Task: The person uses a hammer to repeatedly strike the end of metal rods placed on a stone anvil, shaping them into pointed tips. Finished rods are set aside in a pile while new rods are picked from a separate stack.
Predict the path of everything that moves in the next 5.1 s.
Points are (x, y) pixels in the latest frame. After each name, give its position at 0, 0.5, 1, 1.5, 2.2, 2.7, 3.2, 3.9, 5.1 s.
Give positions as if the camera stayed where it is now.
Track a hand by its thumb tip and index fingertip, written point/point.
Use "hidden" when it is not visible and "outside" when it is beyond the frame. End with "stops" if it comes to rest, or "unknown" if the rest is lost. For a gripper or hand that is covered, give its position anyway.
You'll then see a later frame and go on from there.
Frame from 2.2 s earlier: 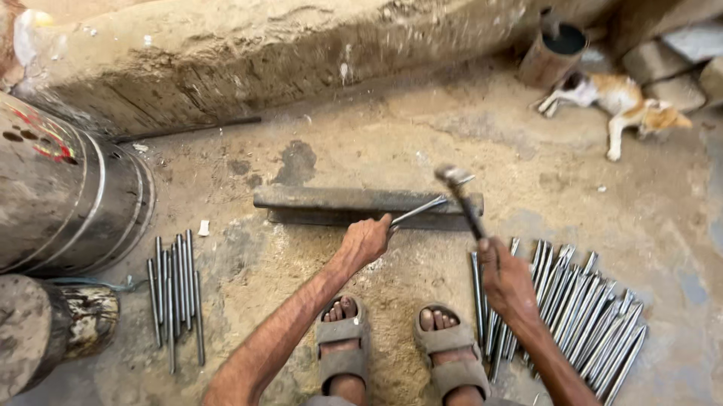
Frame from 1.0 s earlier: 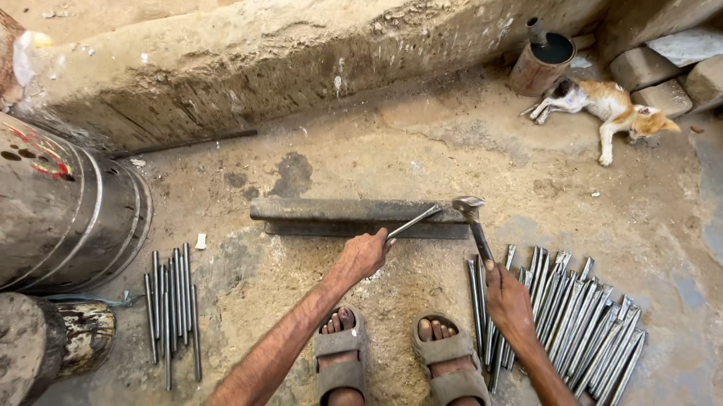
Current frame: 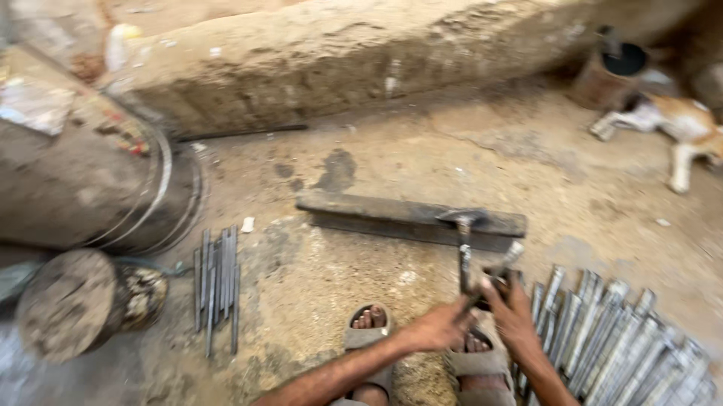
hammer with dark handle: (464, 254) (464, 254) (465, 247) (475, 245) (500, 248) (510, 254) (514, 257) (515, 244) (568, 218)
steel rod: (235, 310) (235, 310) (235, 310) (235, 310) (365, 216) (437, 220) (440, 238) stops
left hand: (476, 315)/(473, 299) (275, 264)/(263, 256) (239, 283)/(219, 268) (245, 293)/(226, 289) (382, 221)/(388, 212) (431, 222)/(428, 210) (415, 246)/(431, 235) (422, 249)/(417, 249) (419, 256)/(416, 252)
right hand: (488, 287)/(489, 275) (544, 300)/(561, 297) (457, 286)/(464, 279) (479, 280)/(496, 276) (504, 280)/(496, 292) (514, 286)/(506, 299) (520, 288)/(510, 302) (528, 282)/(522, 293) (576, 266)/(564, 279)

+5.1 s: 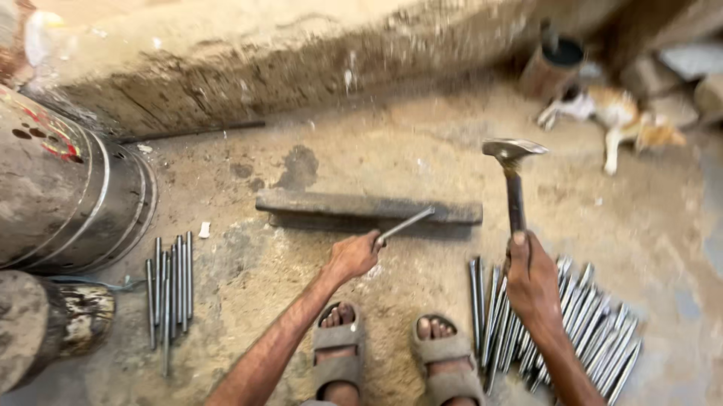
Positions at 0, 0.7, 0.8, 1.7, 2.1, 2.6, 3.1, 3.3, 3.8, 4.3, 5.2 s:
hammer with dark handle: (514, 195) (469, 233) (467, 234) (464, 240) (503, 219) (465, 231) (449, 244) (451, 244) (447, 242) (464, 242) (458, 235)
steel rod: (401, 226) (400, 223) (400, 222) (402, 221) (401, 222) (399, 224) (394, 227) (392, 230) (382, 273) (403, 220) (399, 221)
left hand: (382, 244)/(378, 240) (384, 239)/(374, 231) (386, 232)/(372, 232) (380, 230)/(373, 230) (375, 232)/(369, 234) (376, 231)/(372, 233) (377, 235)/(373, 236) (375, 241)/(372, 235) (383, 275)/(378, 277) (383, 230)/(376, 232) (383, 229)/(376, 228)
right hand: (523, 239)/(514, 252) (475, 257)/(475, 269) (476, 260)/(476, 274) (472, 253)/(473, 260) (494, 256)/(491, 245) (473, 253)/(473, 265) (459, 262)/(463, 269) (462, 265)/(467, 278) (458, 266)/(461, 281) (478, 270)/(477, 274) (467, 252)/(472, 259)

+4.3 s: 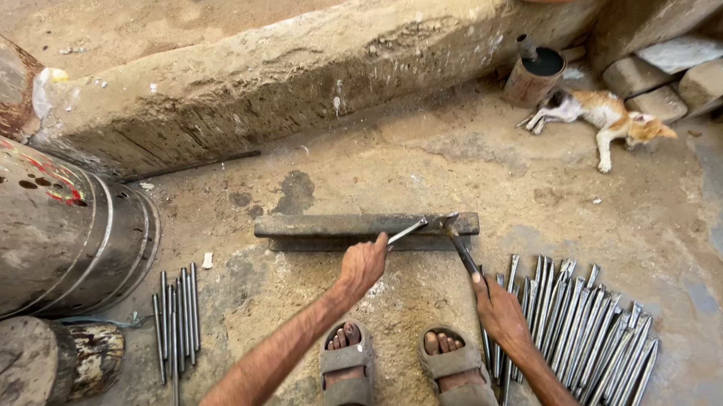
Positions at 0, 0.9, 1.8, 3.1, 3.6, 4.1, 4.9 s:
hammer with dark handle: (463, 251) (455, 246) (448, 240) (471, 249) (489, 228) (488, 233) (473, 248)
steel rod: (401, 235) (396, 235) (385, 280) (415, 241) stops
left hand: (382, 246)/(375, 248) (381, 244)/(375, 244) (381, 283)/(379, 281) (405, 255)/(395, 255) stops
right hand: (479, 279)/(479, 283) (465, 262)/(472, 269) (456, 263)/(463, 273) (486, 281)/(488, 283) (504, 272)/(495, 282) (499, 272)/(492, 284) (487, 279)/(483, 288)

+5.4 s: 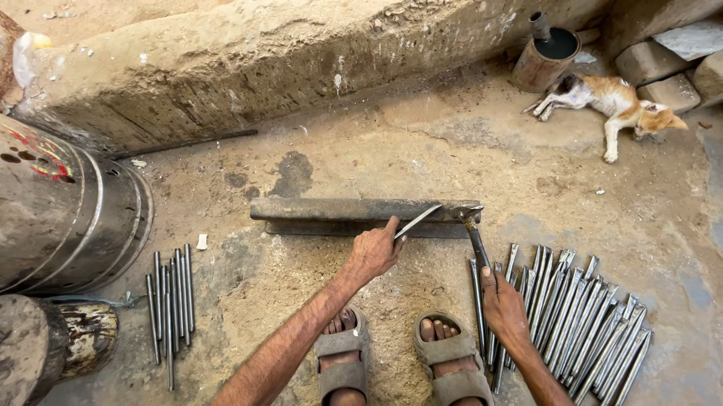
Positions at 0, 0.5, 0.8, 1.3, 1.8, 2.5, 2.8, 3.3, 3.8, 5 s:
hammer with dark handle: (477, 242) (463, 239) (484, 212) (472, 226) (488, 231) (461, 240) (463, 244) (484, 247) stops
steel rod: (412, 223) (409, 223) (412, 224) (412, 224) (413, 225) (412, 225) (415, 224) (411, 223) (414, 229) (420, 237)
left hand: (404, 238)/(392, 231) (397, 233)/(387, 233) (397, 234)/(387, 235) (397, 237)/(387, 237) (395, 237)/(386, 238) (397, 238)/(388, 238) (396, 238)/(388, 240) (398, 243)/(393, 256) (396, 259)/(402, 268) (423, 244)/(425, 251)
right hand: (488, 274)/(489, 280) (475, 265)/(475, 272) (503, 257)/(492, 268) (494, 259)/(491, 266) (496, 262)/(490, 266) (476, 261)/(478, 268) (477, 265)/(481, 272) (494, 278)/(503, 276) (485, 278)/(496, 273) (413, 253)/(441, 225)

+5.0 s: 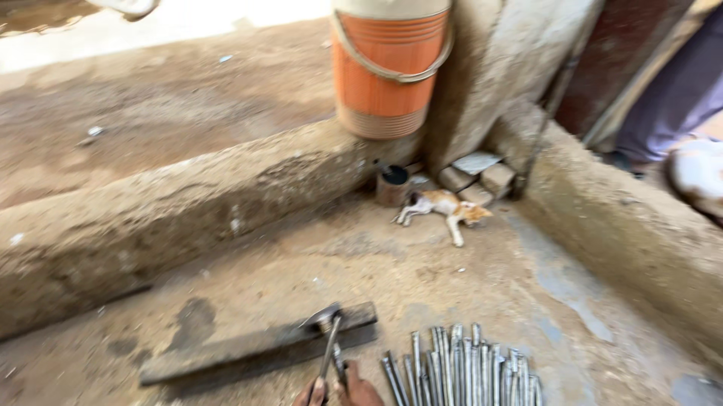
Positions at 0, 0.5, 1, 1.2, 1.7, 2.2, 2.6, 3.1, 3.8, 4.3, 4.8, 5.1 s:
hammer with dark handle: (336, 347) (325, 345) (325, 345) (325, 345) (247, 376) (263, 361) (323, 336) (366, 327) (345, 339) (288, 328) (282, 347) (295, 307)
steel rod: (328, 355) hidden hidden hidden hidden hidden outside stops
steel rod: hidden hidden hidden hidden hidden outside outside (302, 355) (305, 349) stops

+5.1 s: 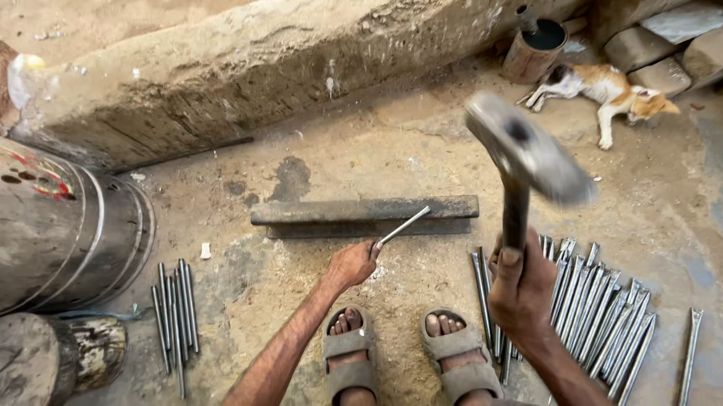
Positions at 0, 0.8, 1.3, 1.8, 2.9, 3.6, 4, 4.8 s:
hammer with dark handle: (516, 197) (467, 240) (461, 228) (464, 232) (463, 230) (518, 216) (486, 203) (445, 233)
steel rod: (401, 228) (400, 226) (404, 222) (400, 224) (400, 229) (401, 229) (399, 229) (368, 300)
left hand: (378, 246)/(374, 250) (382, 245)/(371, 236) (385, 237)/(373, 241) (385, 239)/(372, 244) (384, 241)/(372, 246) (381, 248)/(369, 254) (381, 245)/(368, 254) (368, 308)/(373, 308)
right hand: (508, 263)/(497, 255) (478, 270)/(481, 277) (471, 253)/(474, 266) (478, 253)/(483, 263) (479, 256)/(481, 269) (498, 259)/(489, 257) (489, 252)/(485, 261) (454, 257)/(460, 264)

